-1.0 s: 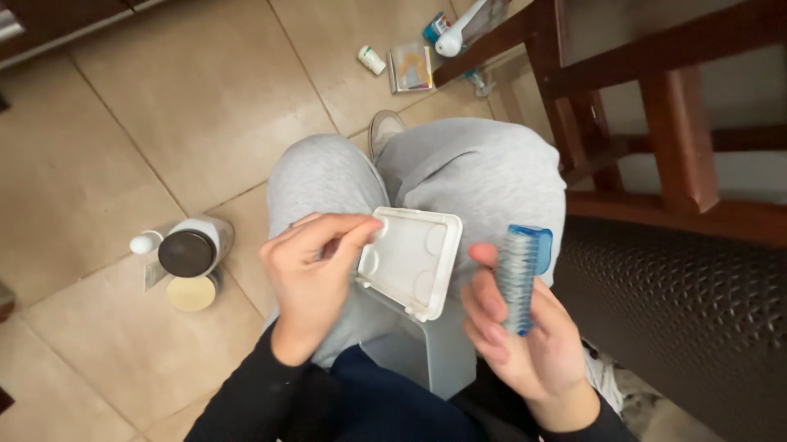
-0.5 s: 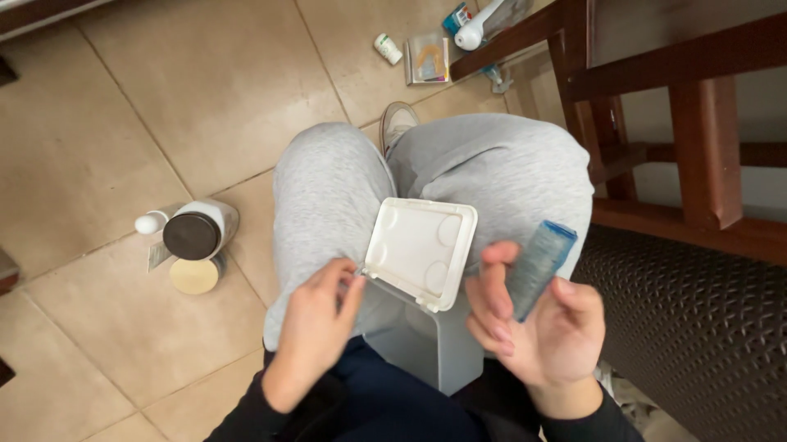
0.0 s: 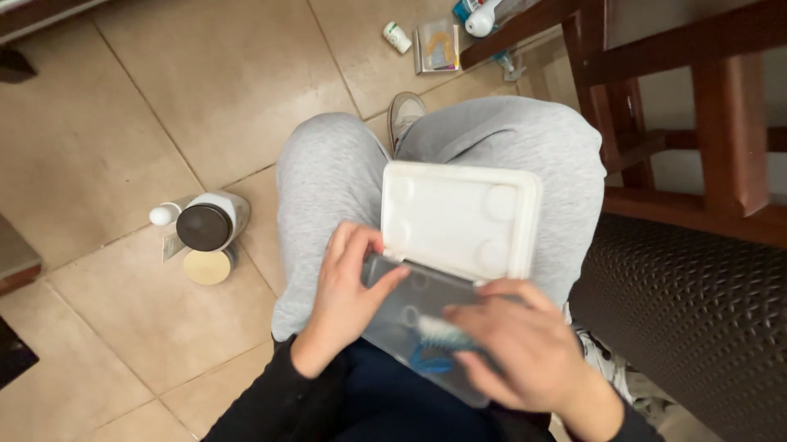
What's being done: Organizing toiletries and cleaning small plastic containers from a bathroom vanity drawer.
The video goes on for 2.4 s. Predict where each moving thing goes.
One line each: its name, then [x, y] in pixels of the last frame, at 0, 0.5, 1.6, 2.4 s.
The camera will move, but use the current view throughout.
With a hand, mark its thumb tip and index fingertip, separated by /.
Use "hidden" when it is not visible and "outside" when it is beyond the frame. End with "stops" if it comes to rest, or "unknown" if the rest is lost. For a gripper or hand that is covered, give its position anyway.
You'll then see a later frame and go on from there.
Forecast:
clear plastic box with white hinged lid: [449, 276] [525, 295] [589, 177] [596, 179]
blue nail brush: [443, 341] [624, 289] stops
left hand: [402, 271]/[380, 247] [443, 244]/[474, 236] [501, 173]/[538, 98] [511, 169]/[539, 80]
right hand: [460, 348]/[460, 321] [538, 355]/[551, 310] outside outside

